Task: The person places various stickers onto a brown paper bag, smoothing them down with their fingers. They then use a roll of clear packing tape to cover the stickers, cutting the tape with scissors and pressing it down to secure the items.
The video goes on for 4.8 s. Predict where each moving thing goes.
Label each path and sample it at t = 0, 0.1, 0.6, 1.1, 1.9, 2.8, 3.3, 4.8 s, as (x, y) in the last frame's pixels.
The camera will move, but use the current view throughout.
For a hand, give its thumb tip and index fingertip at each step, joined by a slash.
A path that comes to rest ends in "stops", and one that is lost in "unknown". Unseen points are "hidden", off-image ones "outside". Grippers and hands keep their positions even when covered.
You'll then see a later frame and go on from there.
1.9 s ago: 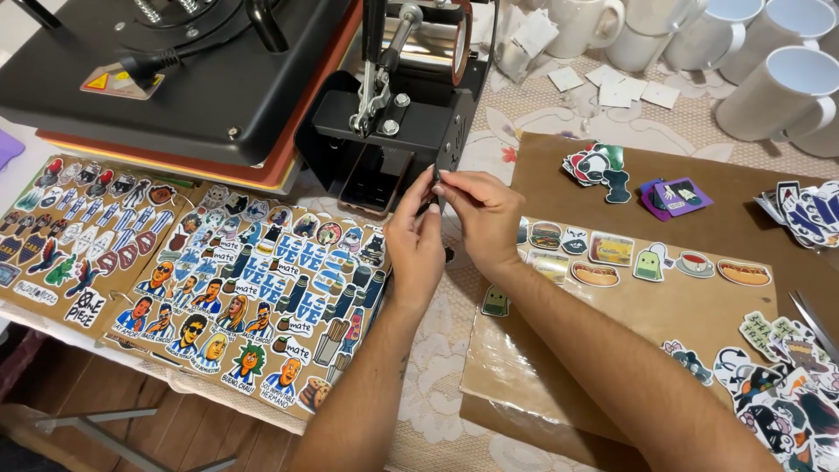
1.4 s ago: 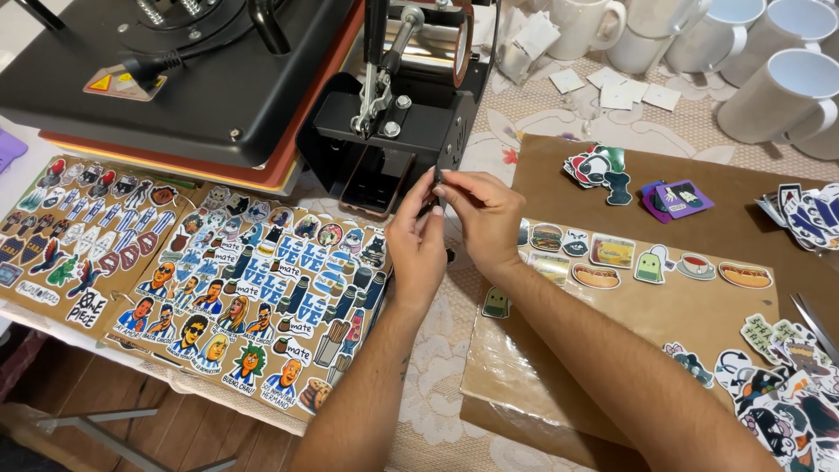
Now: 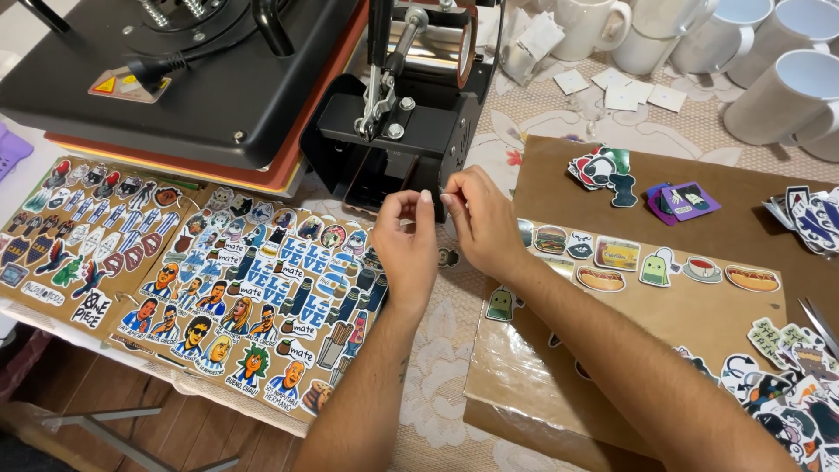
strip of clear tape: (438, 199) (435, 200) (432, 225) (520, 247) (595, 333) (697, 431) (724, 461) (739, 452)
left hand: (423, 192)/(425, 196) (429, 190)/(432, 196) (440, 191)/(431, 191) (441, 198)/(435, 190) (543, 296)/(541, 289) (737, 453)/(741, 462) outside (727, 454)/(746, 426)
right hand: (445, 191)/(449, 198) (440, 194)/(445, 201) (423, 240)/(412, 233) (528, 251)/(521, 245) (644, 339)/(606, 336) (723, 431)/(715, 432) (729, 446)/(710, 445) (754, 470)/(748, 456)

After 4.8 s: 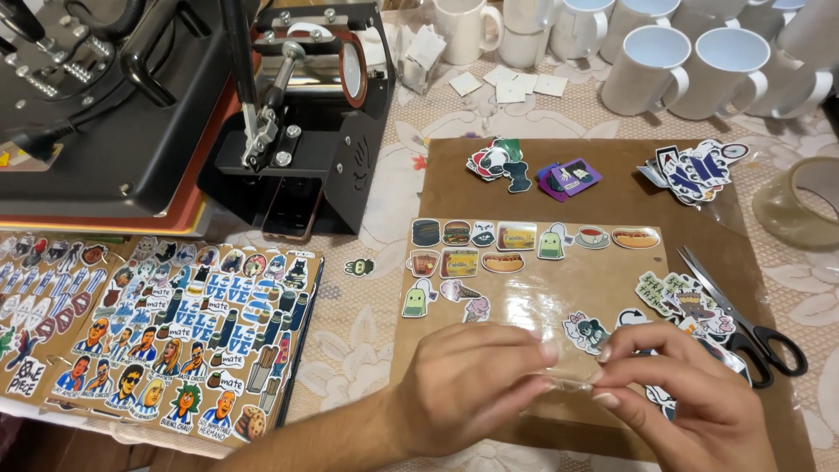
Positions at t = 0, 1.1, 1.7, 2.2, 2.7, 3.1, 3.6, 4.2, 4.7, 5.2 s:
black-handled scissors: (741, 321) (741, 321) (741, 321) (747, 321) (800, 359) (564, 403) (566, 393) (562, 352) (685, 356) (741, 292)
strip of clear tape: (573, 379) (602, 405) (592, 373) (559, 349) (476, 332) (542, 362) (547, 361) (516, 289) hidden hidden
left hand: (548, 381)/(549, 352) (563, 403)/(573, 365) (582, 377)/(577, 365) (545, 353)/(549, 341) (461, 332)/(464, 318) (527, 356)/(534, 345) (532, 362)/(538, 346) (521, 321)/(521, 298) (457, 293)/(445, 253) (424, 278)/(412, 246)
right hand: (602, 395)/(599, 384) (667, 416)/(644, 411) (623, 398)/(640, 317) (771, 371)/(758, 319) (751, 381)/(792, 340) (547, 454)/(546, 436) (539, 432)/(560, 435) (630, 374)/(593, 346) (712, 380)/(690, 318) (686, 331)/(675, 293)

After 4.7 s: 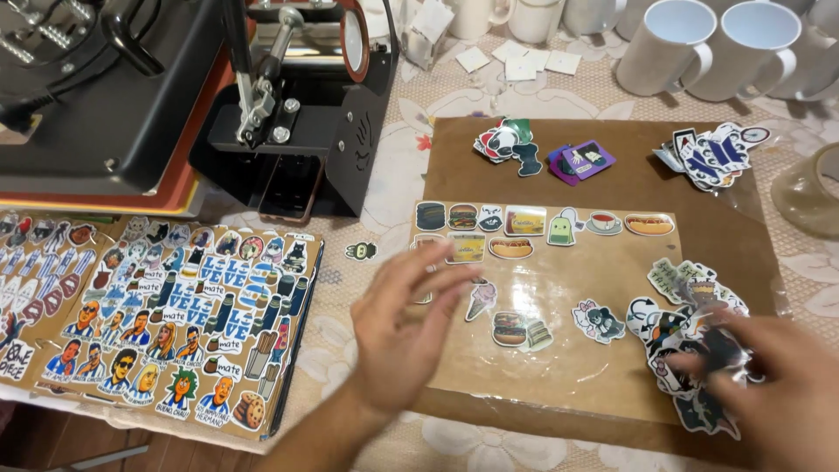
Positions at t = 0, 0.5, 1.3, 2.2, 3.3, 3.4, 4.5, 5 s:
black-handled scissors: (701, 357) (790, 304) stops
hamburger sticker: (510, 329) (510, 329) (547, 382) (537, 409) (526, 393) (525, 393) (562, 262) (553, 266)
left hand: (461, 286)/(450, 244) (426, 268)/(413, 234) (457, 360)/(464, 345) (507, 451)/(512, 443) (494, 436)/(505, 413) (493, 434)/(502, 417) (526, 365)/(516, 291) (523, 286)/(533, 222)
right hand: (718, 375)/(698, 312) (694, 325)/(684, 287) (556, 384)/(560, 370) (538, 394)/(554, 403) (543, 416)/(537, 394) (540, 416)/(535, 394) (578, 254)/(575, 234) (566, 257)/(574, 238)

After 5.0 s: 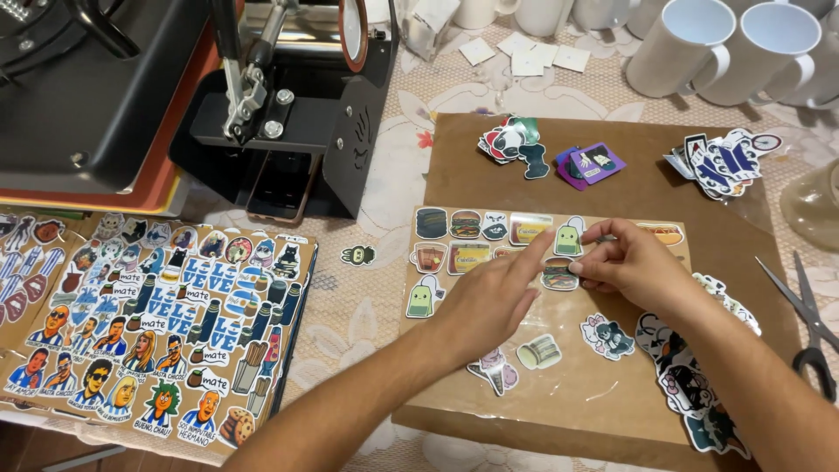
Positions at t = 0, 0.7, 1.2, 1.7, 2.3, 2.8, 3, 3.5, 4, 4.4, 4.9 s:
black-handled scissors: (811, 324) (811, 324) (811, 324) (811, 324) (811, 324) (818, 335) (779, 352) (608, 428) (601, 431) (604, 390) (683, 367)
left hand: (534, 298)/(547, 231) (544, 302)/(562, 236) (547, 298)/(567, 267) (527, 302)/(516, 232) (556, 342)/(557, 337) (564, 352)/(567, 344) (561, 345)/(560, 337) (573, 370)/(579, 354) (570, 369)/(576, 354) (555, 356)/(544, 312) (523, 321)/(516, 285)
right hand: (575, 265)/(582, 245) (566, 267)/(584, 244) (577, 282)/(568, 266) (576, 314)/(575, 320) (626, 344)/(632, 295) (818, 380)/outside unknown

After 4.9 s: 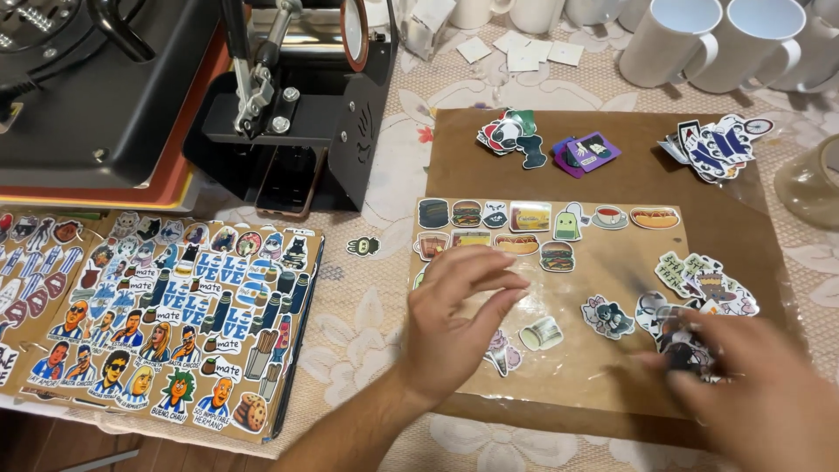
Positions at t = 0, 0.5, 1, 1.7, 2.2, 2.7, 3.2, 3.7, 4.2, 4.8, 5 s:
black-handled scissors: (671, 330) (835, 291) stops
pale green sticker: (540, 334) (540, 334) (538, 337) (543, 349) (539, 361) (552, 370) (557, 372) (545, 345) (542, 329) (625, 236) (604, 243)
left hand: (520, 296)/(512, 261) (460, 265)/(451, 235) (482, 300)/(482, 264) (523, 361)/(520, 351) (513, 399)/(518, 390) (514, 429)/(517, 421) (532, 430)/(525, 419) (525, 396)/(527, 390) (522, 348)/(461, 271) (512, 320)/(465, 244) (513, 320)/(468, 245)
right hand: (663, 367)/(677, 315) (744, 367)/(719, 310) (549, 356)/(531, 326) (587, 360)/(575, 365) (587, 403)/(563, 385) (580, 392)/(575, 391) (581, 384)/(573, 391) (550, 379)/(549, 369) (556, 343)/(559, 332) (646, 241)/(657, 223) (618, 246)/(630, 234)

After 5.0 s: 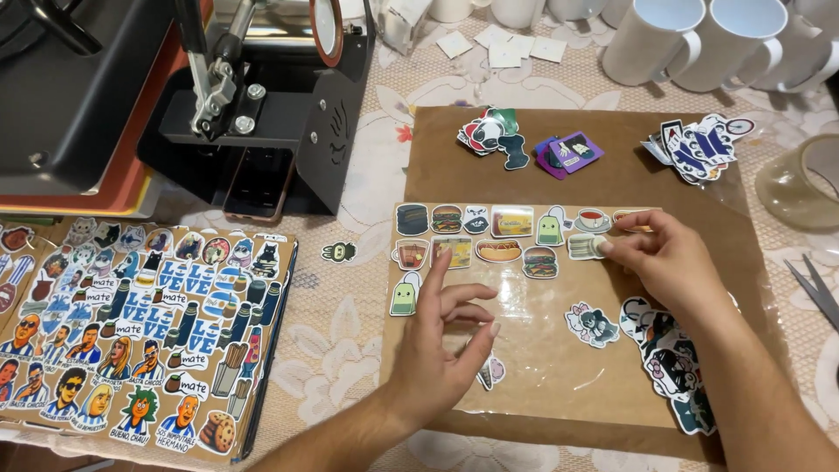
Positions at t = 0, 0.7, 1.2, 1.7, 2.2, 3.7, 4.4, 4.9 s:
pale green sticker: (587, 246) (577, 257) (579, 257) (578, 262) (577, 261) (582, 242) stops
pink ice cream cone stickers: (490, 372) (490, 372) (490, 372) (490, 372) (490, 372) (490, 372) (490, 372) (482, 357)
left hand: (494, 330)/(448, 251) (494, 332)/(453, 253) (494, 334)/(453, 255) (493, 332)/(452, 254) (493, 331)/(451, 252) (492, 326)/(492, 278) (487, 328)/(505, 305) (483, 366)/(475, 340)
right hand: (602, 247)/(614, 234) (593, 256)/(604, 234) (596, 257)/(607, 235) (593, 262)/(602, 241) (593, 262)/(601, 244) (607, 255)/(583, 243) (531, 318)/(523, 312) (640, 276)/(636, 274)

